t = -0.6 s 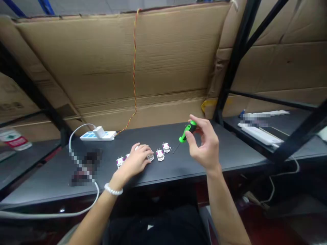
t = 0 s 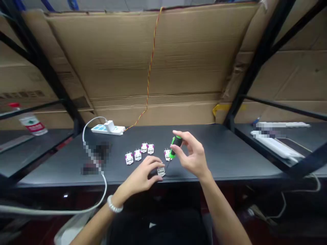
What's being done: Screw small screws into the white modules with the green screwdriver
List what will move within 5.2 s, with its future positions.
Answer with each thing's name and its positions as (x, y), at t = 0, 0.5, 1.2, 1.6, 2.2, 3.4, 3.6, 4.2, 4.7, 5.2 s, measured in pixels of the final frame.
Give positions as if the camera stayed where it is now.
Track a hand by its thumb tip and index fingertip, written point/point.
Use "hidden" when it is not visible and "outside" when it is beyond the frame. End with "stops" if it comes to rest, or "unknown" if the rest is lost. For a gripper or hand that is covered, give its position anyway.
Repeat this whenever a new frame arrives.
green and black screwdriver: (174, 149) (169, 152) (167, 150) (171, 150) stops

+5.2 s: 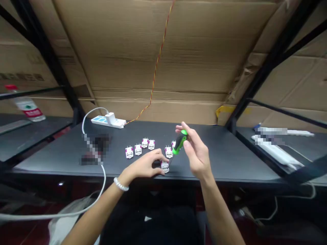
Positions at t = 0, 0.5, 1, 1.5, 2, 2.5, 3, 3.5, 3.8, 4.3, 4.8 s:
right hand: (182, 142)/(181, 124) (175, 144)/(178, 127) (181, 142)/(179, 124) (179, 147)/(178, 129) (177, 144)/(183, 123) (181, 144)/(179, 131) (178, 143)/(179, 129) (180, 143)/(179, 126) (179, 144)/(178, 129) (181, 144)/(180, 127) (179, 145)/(179, 129)

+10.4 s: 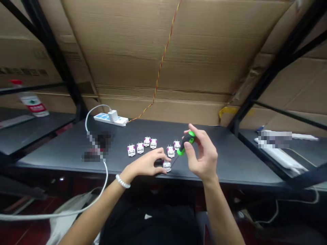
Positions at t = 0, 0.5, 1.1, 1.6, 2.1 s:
left hand: (168, 173)/(171, 163) (168, 173)/(171, 163) (168, 173)/(171, 163) (167, 173)/(172, 167) (168, 171)/(170, 171)
right hand: (186, 144)/(189, 125) (185, 144)/(187, 126) (184, 147)/(185, 128) (183, 147)/(184, 130) (188, 145)/(188, 128)

